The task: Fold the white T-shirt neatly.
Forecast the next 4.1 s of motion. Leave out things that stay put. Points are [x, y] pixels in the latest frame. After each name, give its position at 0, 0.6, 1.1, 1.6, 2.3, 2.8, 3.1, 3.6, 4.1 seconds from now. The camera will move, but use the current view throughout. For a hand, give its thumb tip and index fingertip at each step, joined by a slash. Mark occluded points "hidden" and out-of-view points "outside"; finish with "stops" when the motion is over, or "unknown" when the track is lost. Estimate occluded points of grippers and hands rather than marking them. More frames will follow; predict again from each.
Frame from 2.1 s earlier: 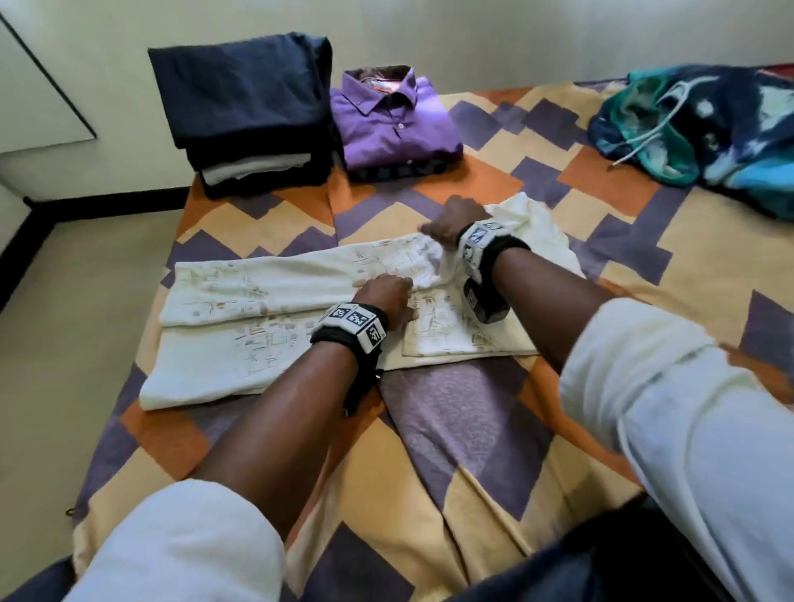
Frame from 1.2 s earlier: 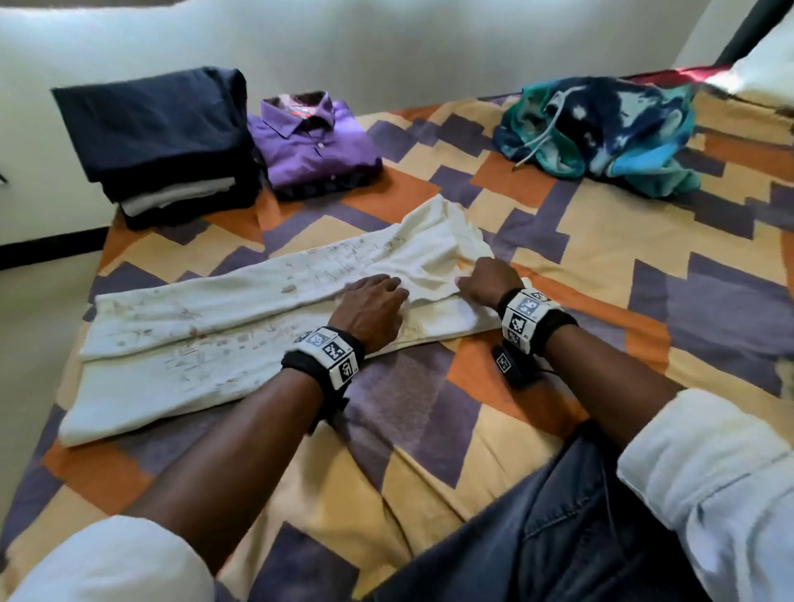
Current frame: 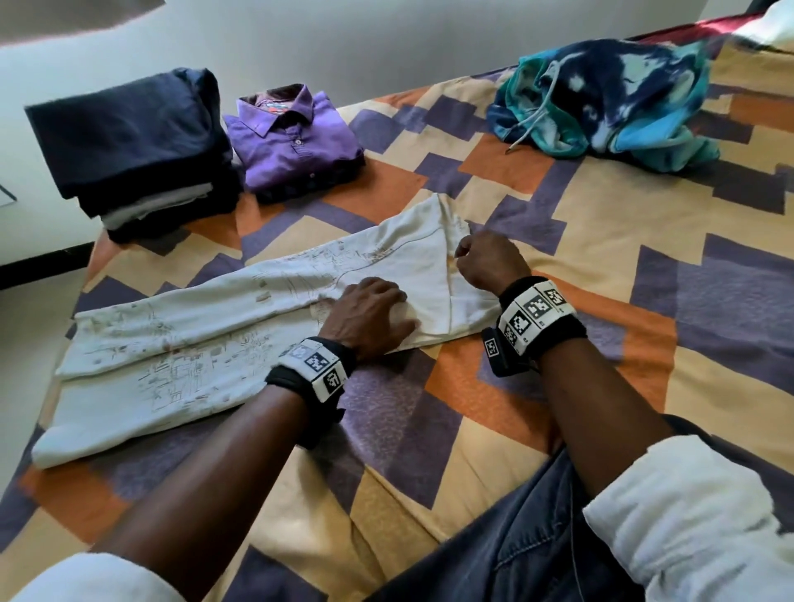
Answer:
white printed T-shirt: [288, 320] [293, 319] [296, 321] [296, 319] [322, 304] [314, 310] [316, 310] [322, 310] [292, 320]
left hand: [418, 322]/[404, 303] [440, 330]/[434, 303] [356, 317]/[354, 308] [455, 328]/[430, 318] [316, 248]/[330, 238] [304, 256]/[315, 251] [294, 263]/[305, 257] [328, 302]/[313, 276] [271, 339]/[275, 305]
right hand: [465, 258]/[459, 259] [449, 271]/[426, 264] [447, 275]/[432, 266] [445, 272]/[435, 268] [445, 239]/[434, 226] [426, 220]/[433, 220] [426, 221]/[433, 216] [397, 255]/[389, 250] [353, 310]/[347, 288]

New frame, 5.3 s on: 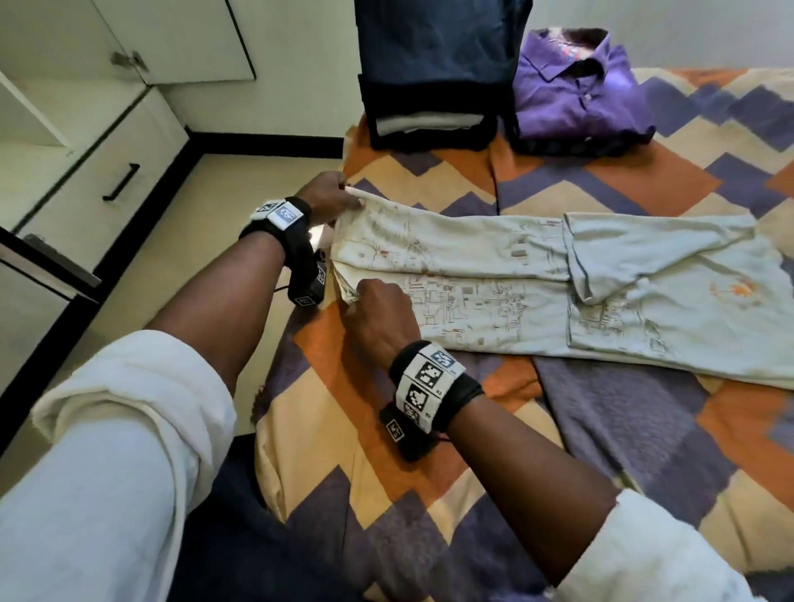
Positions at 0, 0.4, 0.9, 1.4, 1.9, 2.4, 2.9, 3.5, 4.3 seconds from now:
white printed T-shirt: [558, 285] [637, 286] [689, 289] [679, 291] [666, 293] [651, 291] [789, 288] [724, 306] [743, 287]
left hand: [361, 204]/[356, 199] [452, 166]/[458, 165] [567, 195]/[569, 206] [559, 223]/[551, 205] [466, 207]/[463, 208] [479, 223]/[463, 218] [697, 142]/[687, 141] [778, 222]/[760, 212] [764, 199]/[763, 181]
right hand: [350, 306]/[357, 317] [500, 292]/[507, 243] [615, 320]/[636, 309] [607, 331]/[630, 314] [520, 314]/[517, 306] [484, 326]/[483, 312] [724, 304]/[715, 287] outside outside

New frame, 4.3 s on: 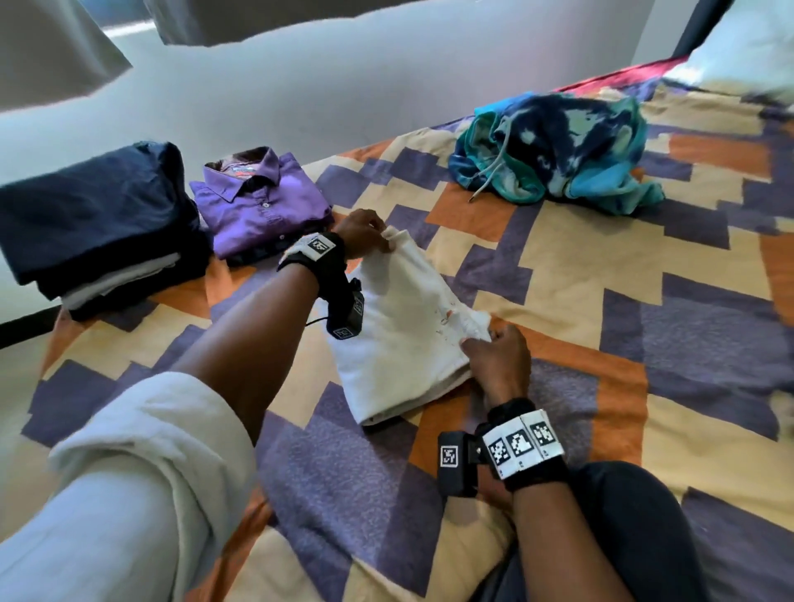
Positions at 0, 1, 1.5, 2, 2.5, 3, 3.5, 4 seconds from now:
white printed T-shirt: [403, 325] [280, 452] [297, 450] [294, 469] [300, 456] [305, 417] [267, 327] [285, 230]
left hand: [390, 251]/[384, 239] [191, 485]/[177, 526] [250, 525]/[224, 517] [238, 562]/[216, 574] [226, 551]/[205, 568] [235, 479]/[228, 486] [145, 365]/[132, 343] [173, 212]/[132, 212]
right hand: [463, 339]/[480, 333] [337, 400]/[370, 396] [366, 488]/[363, 485] [262, 390]/[302, 375] [270, 402]/[278, 384] [292, 365]/[301, 348] [314, 278]/[308, 258] [318, 169]/[323, 149]

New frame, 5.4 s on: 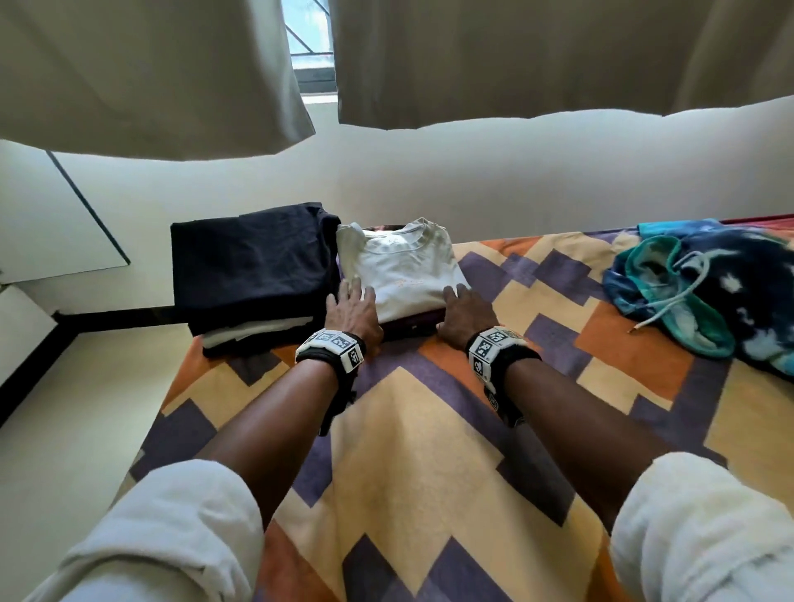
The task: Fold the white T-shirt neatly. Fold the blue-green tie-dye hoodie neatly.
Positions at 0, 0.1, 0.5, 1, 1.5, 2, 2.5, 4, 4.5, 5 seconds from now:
blue-green tie-dye hoodie: [710, 288] [710, 288] [710, 288] [729, 295] [669, 372] [498, 432] [417, 431] [375, 398] [320, 223] [385, 387]
left hand: [375, 329]/[368, 294] [394, 336]/[384, 290] [607, 449]/[603, 382] [640, 501]/[645, 425] [612, 479]/[587, 443] [311, 503]/[321, 466] [280, 556]/[273, 497] outside unknown
right hand: [437, 322]/[447, 291] [454, 329]/[464, 296] [645, 434]/[644, 399] outside [598, 531]/[584, 516] [542, 512]/[575, 449] [435, 531]/[462, 498] [301, 531]/[317, 503] unknown

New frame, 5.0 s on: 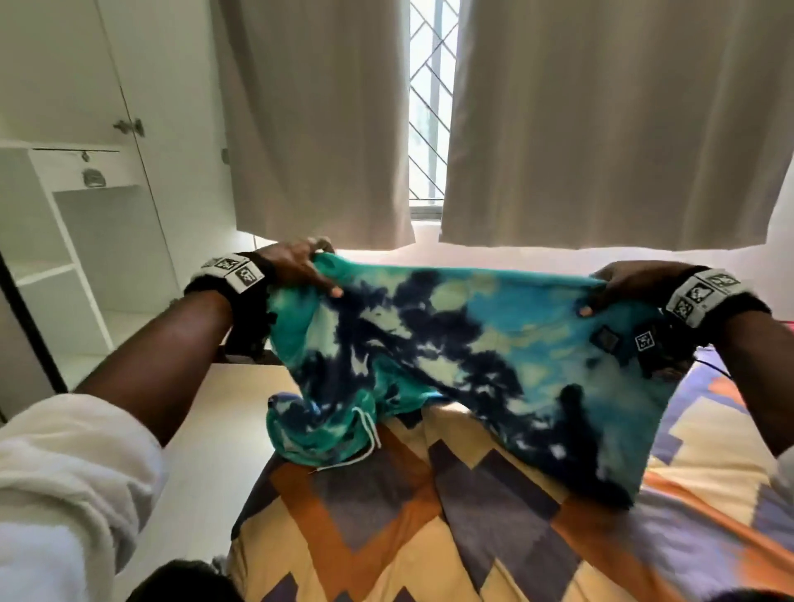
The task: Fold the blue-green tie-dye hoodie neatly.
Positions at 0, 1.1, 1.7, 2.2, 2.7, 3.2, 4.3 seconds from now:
blue-green tie-dye hoodie: [465, 348] [444, 288] [450, 357] [475, 482] [470, 464] [486, 474] [448, 484]
left hand: [336, 290]/[331, 270] [344, 221]/[339, 220] [360, 412]/[354, 390] outside [574, 533]/[543, 516] [634, 565]/[634, 579] [365, 415]/[346, 417]
right hand: [582, 320]/[584, 313] [574, 231]/[574, 224] [640, 391]/[637, 383] [709, 573]/[688, 569] [607, 412]/[620, 419] [629, 408]/[641, 422] [447, 343]/[473, 356]

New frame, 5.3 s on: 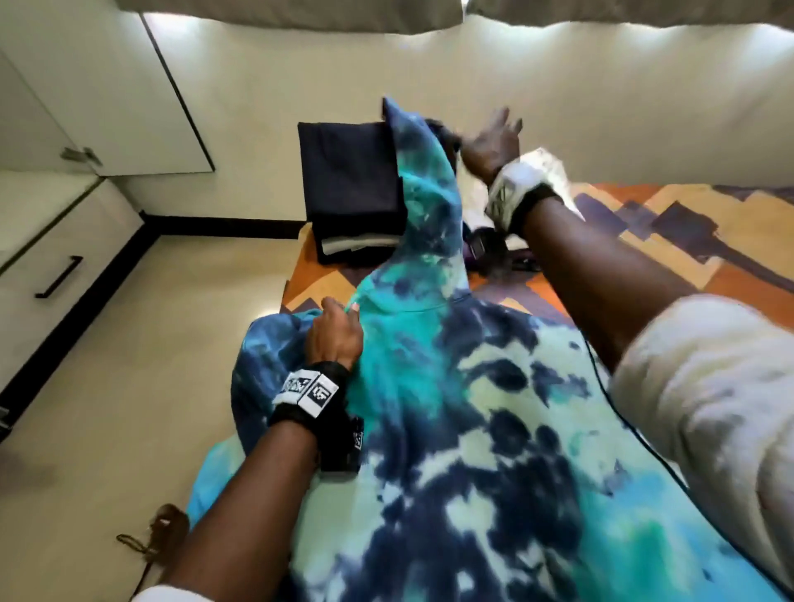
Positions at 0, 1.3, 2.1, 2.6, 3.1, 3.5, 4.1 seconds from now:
blue-green tie-dye hoodie: [478, 428] [542, 572] [494, 497] [492, 516] [504, 491] [498, 480] [517, 483]
left hand: [352, 303]/[339, 312] outside [245, 443]/[232, 470] [138, 498]/[101, 513] [383, 444]/[364, 428] [491, 353]/[493, 325] [494, 312]/[474, 323]
right hand: [456, 141]/[495, 124] outside [263, 421]/[279, 409] [298, 419]/[308, 416] [570, 435]/[586, 415] [725, 355]/[728, 332] [727, 339]/[741, 343]

